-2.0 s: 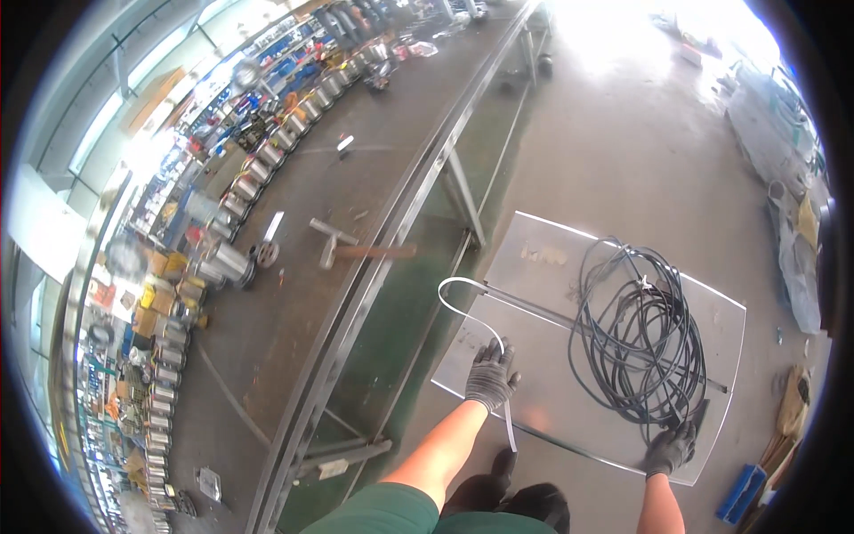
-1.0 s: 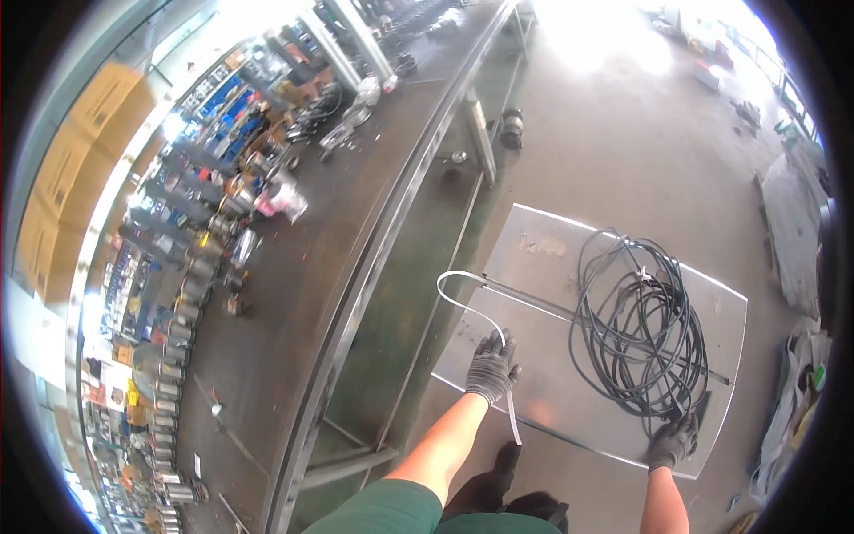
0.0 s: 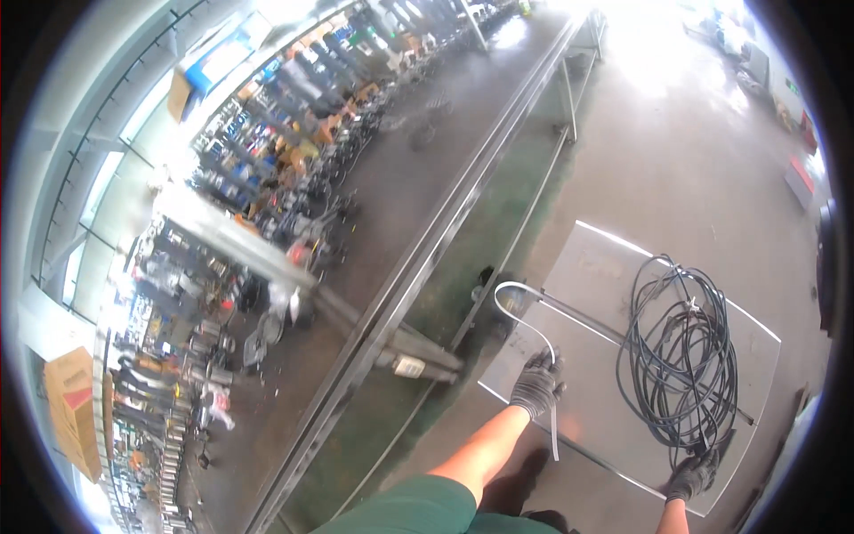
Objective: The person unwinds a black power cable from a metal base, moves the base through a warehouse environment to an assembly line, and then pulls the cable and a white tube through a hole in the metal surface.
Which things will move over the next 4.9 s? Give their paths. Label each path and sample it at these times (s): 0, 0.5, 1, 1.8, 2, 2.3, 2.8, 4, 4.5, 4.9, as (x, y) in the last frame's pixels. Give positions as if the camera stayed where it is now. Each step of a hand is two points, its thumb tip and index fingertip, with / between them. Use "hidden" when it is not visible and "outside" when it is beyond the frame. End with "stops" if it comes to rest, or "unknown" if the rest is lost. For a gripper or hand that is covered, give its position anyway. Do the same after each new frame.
metal-topped cart with coiled black cable: (632, 358) (664, 192) (662, 116) (644, 56) (639, 48) (632, 39) (624, 32) (618, 23) (619, 34) (619, 32)
left hand: (562, 386)/(560, 360) (622, 210)/(612, 194) (633, 121)/(624, 113) (628, 57)/(621, 53) (625, 49)/(618, 45) (621, 40)/(614, 36) (615, 34)/(608, 32) (610, 33)/(608, 28) (500, 10)/(491, 11) outside
right hand: (701, 459)/(717, 450) (747, 265)/(755, 259) (735, 163)/(740, 160) (703, 78)/(706, 77) (694, 66)/(697, 65) (686, 55)/(688, 54) (673, 44)/(675, 42) (620, 32)/(618, 30) (624, 39)/(627, 40) (618, 35)/(622, 35)

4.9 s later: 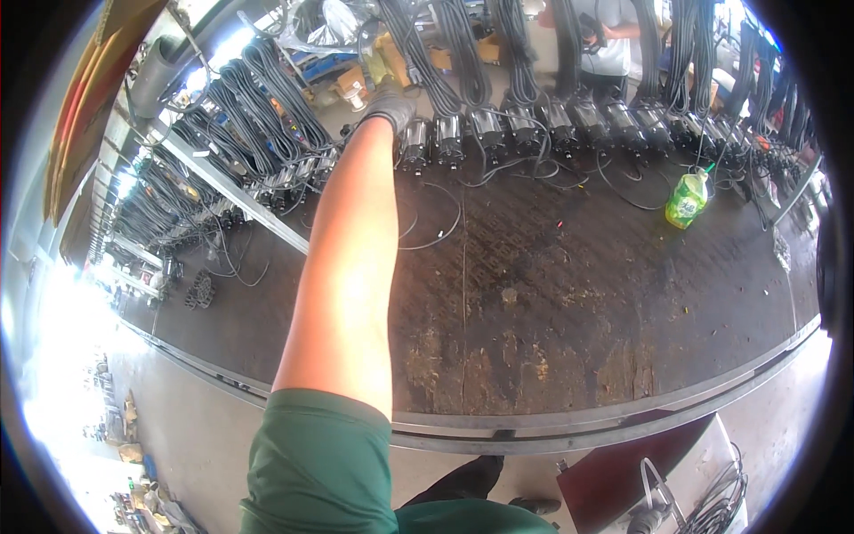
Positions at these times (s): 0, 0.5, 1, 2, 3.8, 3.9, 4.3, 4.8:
left hand: (399, 97)/(371, 75) (412, 99)/(384, 71) (438, 327)/(428, 299) (451, 383)/(437, 359) (395, 122)/(378, 94) (399, 123)/(382, 91) (400, 126)/(382, 91) (389, 114)/(369, 82)
right hand: (648, 487)/(653, 493) (652, 485)/(653, 496) (650, 484)/(647, 499) (644, 493)/(651, 497) (637, 498)/(651, 508) stops

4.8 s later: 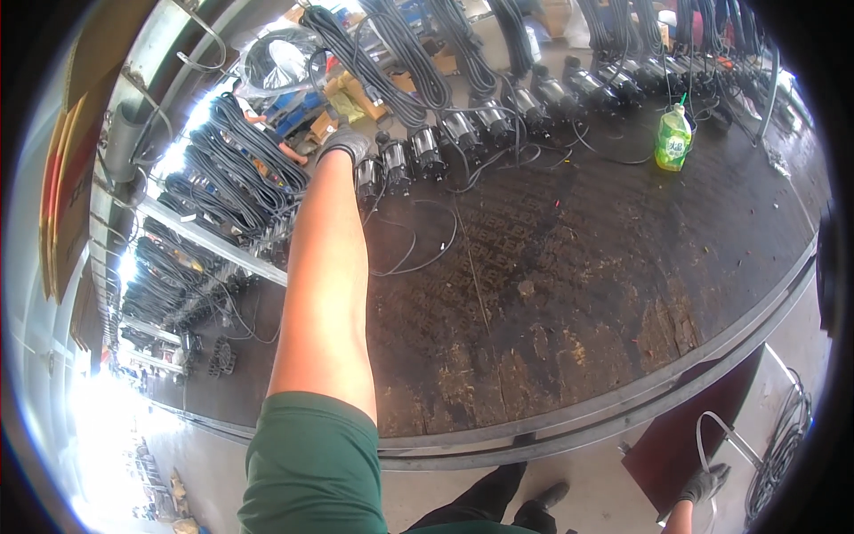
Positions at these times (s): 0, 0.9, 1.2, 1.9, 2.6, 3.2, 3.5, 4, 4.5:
metal-topped cart with coiled black cable: (723, 443) (722, 440) (723, 441) (725, 443) (726, 446) (732, 445) (738, 458) (754, 458) (742, 451)
left hand: (369, 142)/(342, 117) (375, 145)/(347, 118) (379, 146)/(356, 119) (507, 410)/(502, 382) (512, 405)/(506, 380) (507, 401)/(500, 377) (520, 401)/(517, 377) (670, 473)/(682, 449) (684, 413)/(670, 404)

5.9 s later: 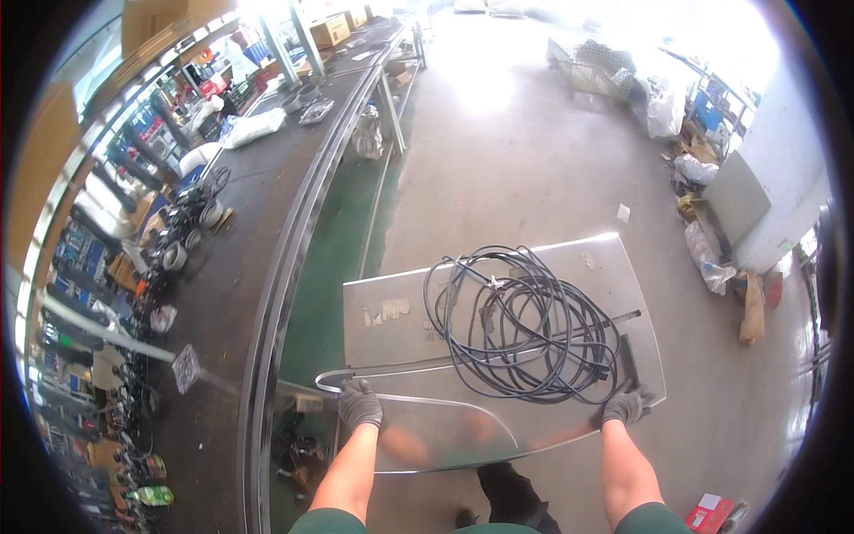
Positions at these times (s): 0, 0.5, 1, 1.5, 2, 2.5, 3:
metal-topped cart with coiled black cable: (500, 354) (503, 212) (498, 124) (495, 82) (490, 52) (486, 32) (481, 20)
left hand: (362, 378)/(346, 381) (388, 222)/(372, 226) (420, 138)/(407, 129) (434, 88)/(421, 82) (441, 54)/(430, 50) (445, 37)/(436, 37) (448, 21)/(442, 19)
right hand: (632, 379)/(644, 384) (617, 249)/(634, 247) (585, 157)/(598, 155) (568, 103)/(576, 101) (549, 66)/(556, 67) (533, 41)/(539, 40) (525, 28)/(532, 29)

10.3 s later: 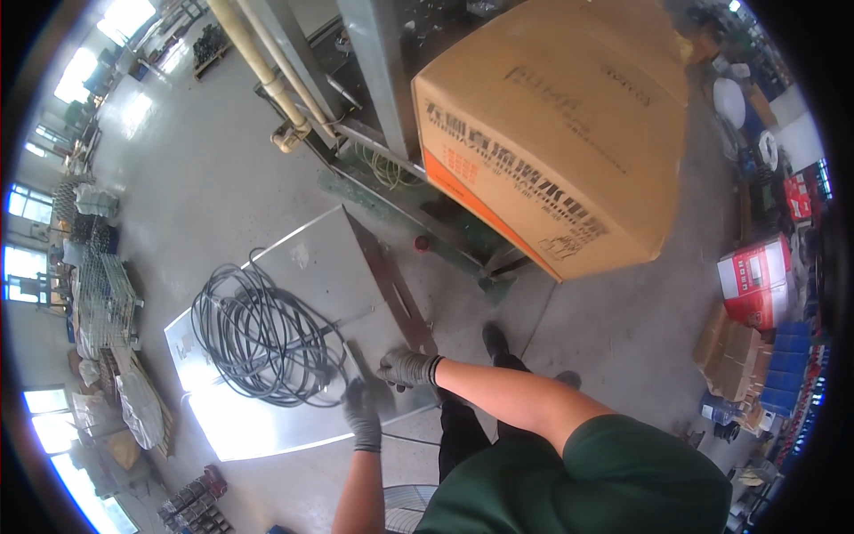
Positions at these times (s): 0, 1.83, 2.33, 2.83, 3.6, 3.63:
metal-topped cart with coiled black cable: (300, 344) (353, 501) (417, 512) (489, 440) (548, 315) (563, 303)
left hand: (365, 389)/(355, 382) outside outside (521, 488)/(498, 511) (579, 399)/(561, 428) (592, 390)/(576, 417)
right hand: (383, 367)/(392, 372) (381, 438)/(392, 413) (481, 457)/(486, 435) (551, 327)/(553, 307) (581, 199)/(580, 194) (589, 193)/(588, 188)

